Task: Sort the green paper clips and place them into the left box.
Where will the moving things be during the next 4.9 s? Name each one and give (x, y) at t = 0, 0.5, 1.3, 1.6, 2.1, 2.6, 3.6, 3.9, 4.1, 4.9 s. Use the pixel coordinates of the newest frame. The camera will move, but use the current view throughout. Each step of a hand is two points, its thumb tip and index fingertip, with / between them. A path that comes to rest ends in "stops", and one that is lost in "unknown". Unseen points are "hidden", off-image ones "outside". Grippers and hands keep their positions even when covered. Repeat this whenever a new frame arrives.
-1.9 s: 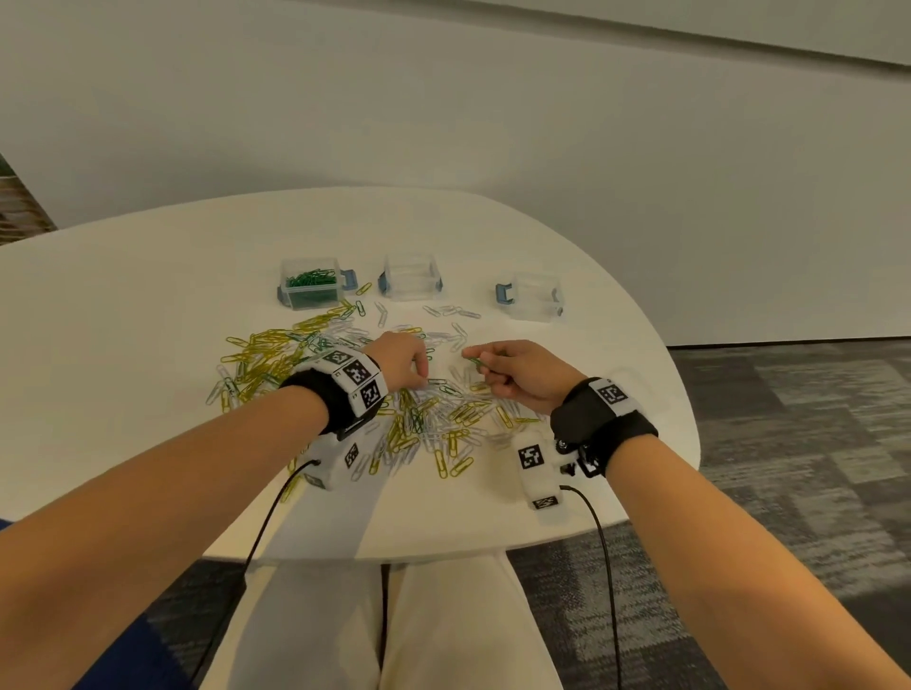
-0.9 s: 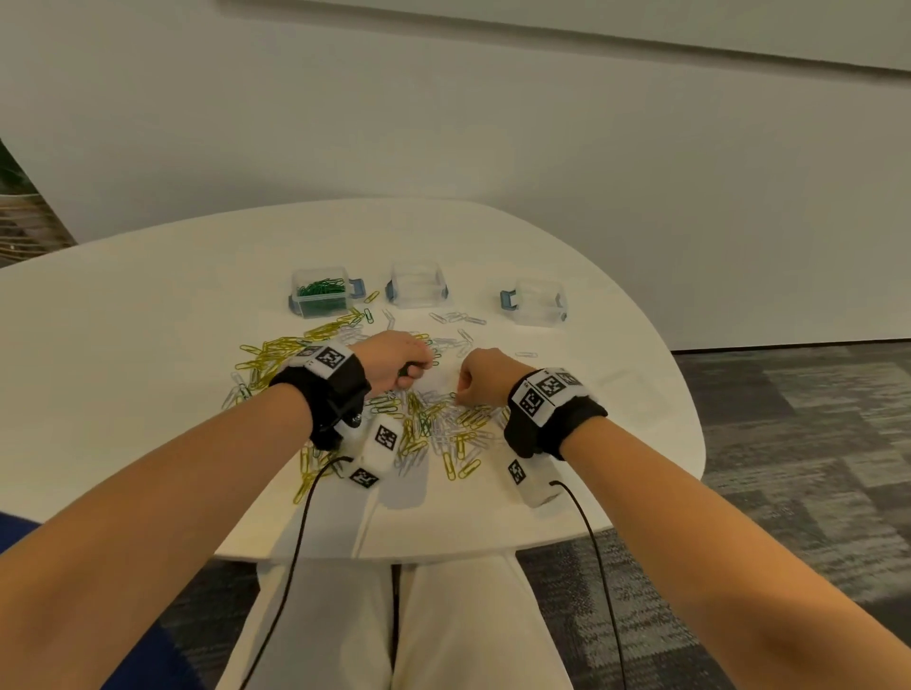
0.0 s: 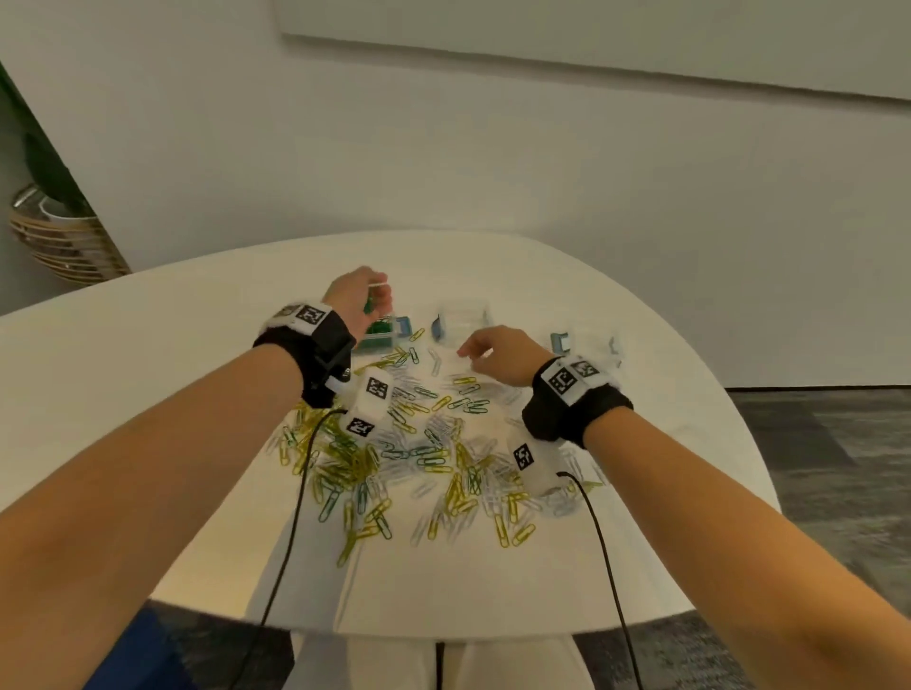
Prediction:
small bunch of green paper clips: hidden hidden hidden (533, 372) hidden hidden hidden hidden (445, 348) hidden
left hand: (378, 279)/(384, 281) (441, 353)/(445, 356) (460, 411)/(448, 393) (459, 416)/(451, 407) (408, 357)/(416, 360) (427, 394)/(425, 389) (372, 363)/(363, 368) (368, 394)/(357, 395) (383, 374)/(380, 368) (369, 304)/(364, 318)
right hand: (476, 362)/(462, 355) (494, 378)/(491, 373) (502, 425)/(511, 427) (529, 354)/(514, 353) (505, 369)/(511, 372) (496, 376)/(497, 380) (408, 351)/(427, 357) (427, 356)/(440, 370) (438, 333)/(438, 338) (389, 302)/(406, 314)

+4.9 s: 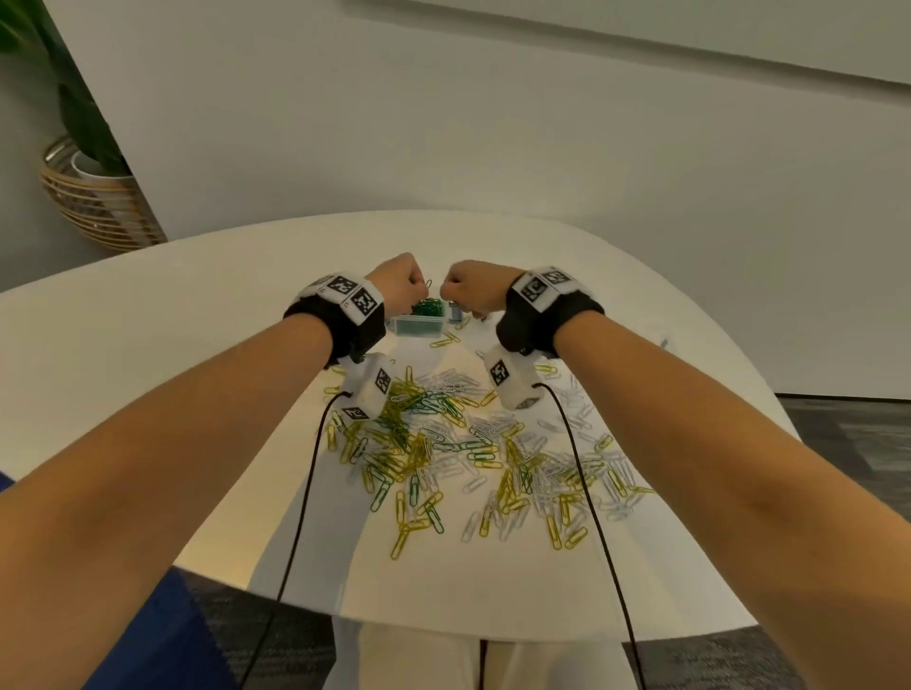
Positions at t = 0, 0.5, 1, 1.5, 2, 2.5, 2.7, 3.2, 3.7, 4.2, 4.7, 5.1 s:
small bunch of green paper clips: hidden hidden hidden hidden hidden (492, 374) (495, 374) (502, 376) hidden hidden hidden (475, 401)
left hand: (422, 289)/(418, 304) (412, 316)/(419, 303) (401, 390)/(406, 383) (437, 414)/(431, 404) (440, 394)/(437, 393) (416, 372)/(414, 366) (434, 404)/(430, 398) (386, 360)/(395, 356) (403, 406)/(400, 402) (369, 369)/(368, 367) (405, 377)/(403, 375) (402, 393)/(392, 397)
right hand: (443, 288)/(460, 302) (453, 335)/(446, 329) (534, 386)/(515, 393) (488, 405)/(499, 405) (480, 400)/(497, 403) (489, 366)/(502, 367) (445, 407)/(457, 405) (497, 357)/(501, 367) (476, 414)/(481, 408) (417, 404)/(438, 408) (435, 406)/(460, 413) (452, 364)/(467, 388)

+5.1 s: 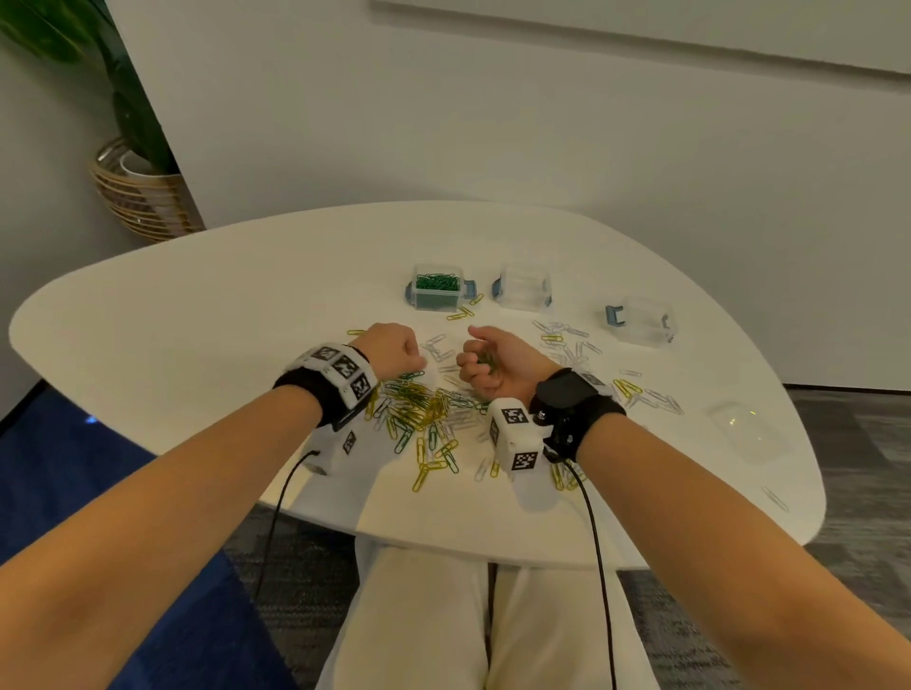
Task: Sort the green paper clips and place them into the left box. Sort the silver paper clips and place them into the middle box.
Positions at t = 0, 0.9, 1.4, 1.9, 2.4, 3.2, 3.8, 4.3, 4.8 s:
small bunch of green paper clips: (487, 361) (465, 354) (454, 350) (439, 304) hidden hidden hidden hidden hidden
left hand: (422, 356)/(412, 360) (399, 321)/(413, 321) (371, 306)/(396, 308) (376, 267)/(400, 273) (365, 375)/(359, 344) (342, 346)/(347, 340) (347, 383)/(333, 382) (357, 379)/(356, 373) (313, 337)/(329, 339)
right hand: (467, 329)/(479, 349) (436, 375)/(443, 374) (434, 336)/(438, 344) (433, 288)/(427, 289) (445, 225)/(428, 234) (467, 314)/(449, 304) (455, 346)/(452, 347) (418, 333)/(405, 336) (369, 354)/(387, 357)

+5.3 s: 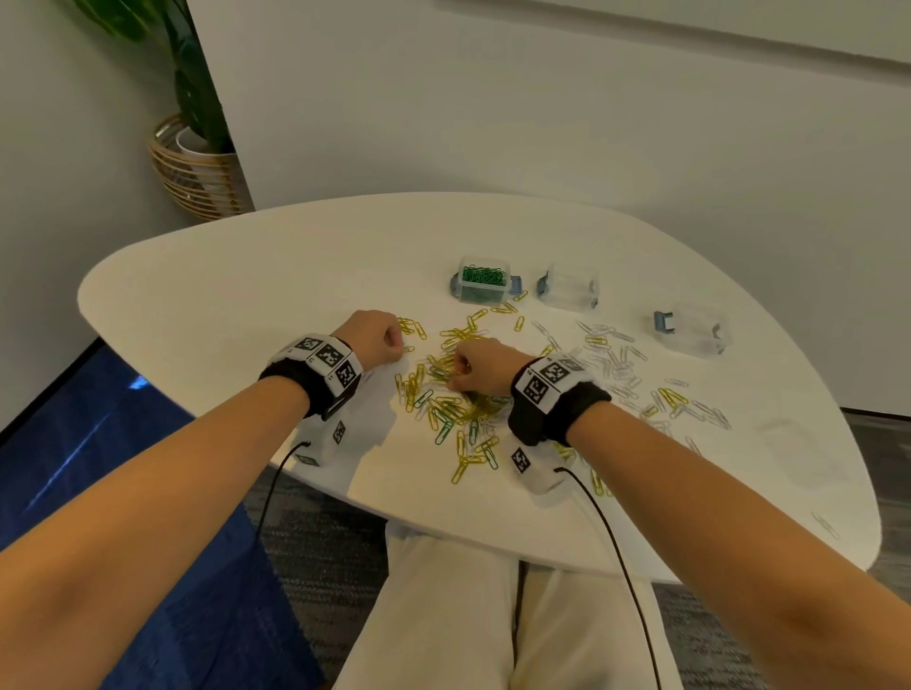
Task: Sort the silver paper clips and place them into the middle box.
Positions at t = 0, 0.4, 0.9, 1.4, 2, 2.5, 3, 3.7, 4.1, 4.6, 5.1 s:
bunch of green paper clips: hidden hidden hidden hidden (408, 376) hidden hidden (457, 376) (447, 381) (449, 377) hidden
left hand: (400, 346)/(398, 345) (397, 331)/(395, 321) (410, 352)/(408, 348) (429, 384)/(422, 382) (427, 357)/(429, 356) (471, 377)/(469, 370) (472, 373)/(464, 371) (464, 358)/(484, 359) (468, 375)/(483, 360) (467, 367)/(489, 358) (465, 353)/(471, 363)
right hand: (448, 381)/(464, 374) (501, 357)/(503, 350) (455, 357)/(459, 359) (442, 359)/(462, 366) (479, 387)/(491, 391) (543, 356)/(541, 367) (518, 396)/(521, 395) (556, 391)/(527, 373) (560, 383)/(538, 369) (500, 390)/(518, 392) (526, 351)/(526, 355)

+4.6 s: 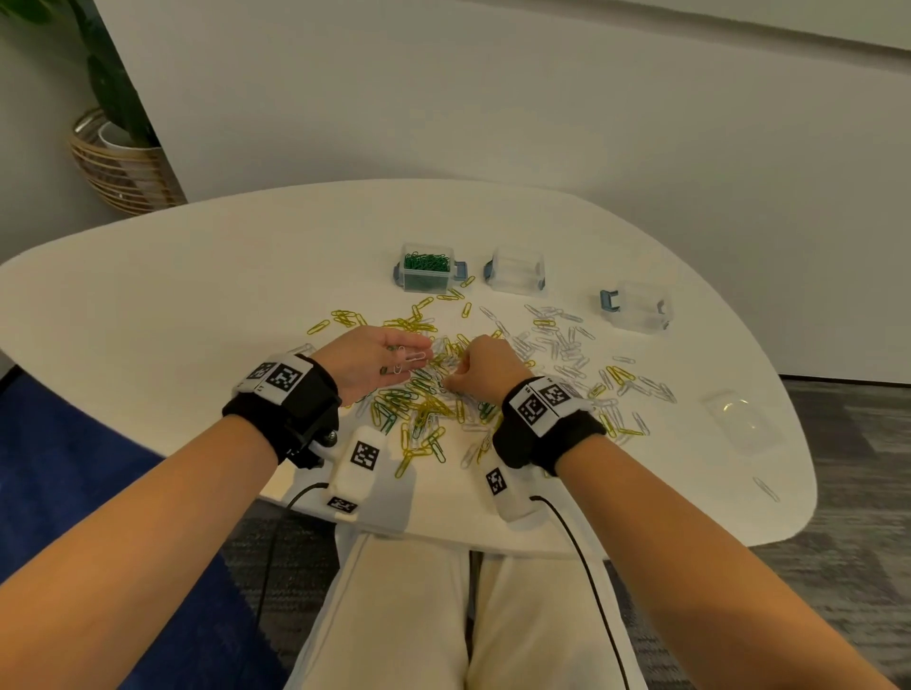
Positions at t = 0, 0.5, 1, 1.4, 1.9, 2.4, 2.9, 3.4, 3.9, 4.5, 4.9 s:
bunch of green paper clips: (390, 368) hidden hidden hidden hidden (420, 373) hidden hidden hidden hidden (479, 352)
bunch of green paper clips: hidden (481, 355) (472, 359) (465, 361) hidden hidden hidden hidden hidden hidden (535, 325)
left hand: (408, 356)/(431, 346) (406, 342)/(414, 352) (410, 383)/(410, 365) (408, 374)/(409, 368) (408, 378)/(406, 368) (432, 361)/(446, 357) (474, 374)/(466, 380) (514, 382)/(484, 378) (502, 382)/(480, 375) (504, 356)/(486, 361) (476, 326)/(498, 332)
right hand: (447, 378)/(465, 379) (467, 337)/(467, 340) (439, 384)/(452, 379) (460, 341)/(461, 346) (426, 390)/(433, 390) (503, 371)/(493, 376) (493, 401)/(495, 401) (528, 362)/(516, 381) (539, 391)/(540, 410) (556, 378)/(576, 386) (530, 289)/(530, 307)

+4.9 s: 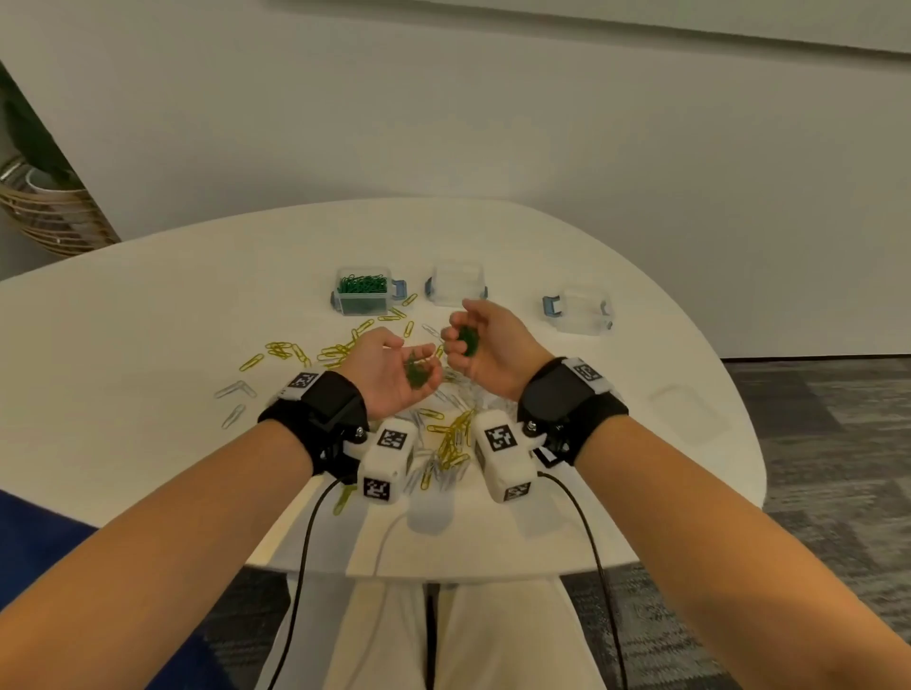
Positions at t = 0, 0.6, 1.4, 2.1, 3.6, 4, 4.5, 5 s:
bunch of green paper clips: (417, 373) (343, 249) hidden hidden hidden hidden hidden hidden
small bunch of green paper clips: hidden hidden hidden hidden (396, 373) (397, 374) (398, 376) (417, 363)
left hand: (411, 346)/(434, 351) (337, 225)/(364, 226) (342, 477)/(324, 450) (330, 452)/(316, 444) (321, 418)/(319, 432) (334, 460)/(330, 455) (342, 419)/(339, 422) (363, 388)/(363, 389)
right hand: (461, 303)/(459, 322) (468, 280)/(452, 289) (362, 483)/(347, 438) (383, 464)/(384, 459) (387, 356)/(390, 359) (370, 402)/(378, 396) (391, 367)/(396, 368) (394, 355)/(383, 355)

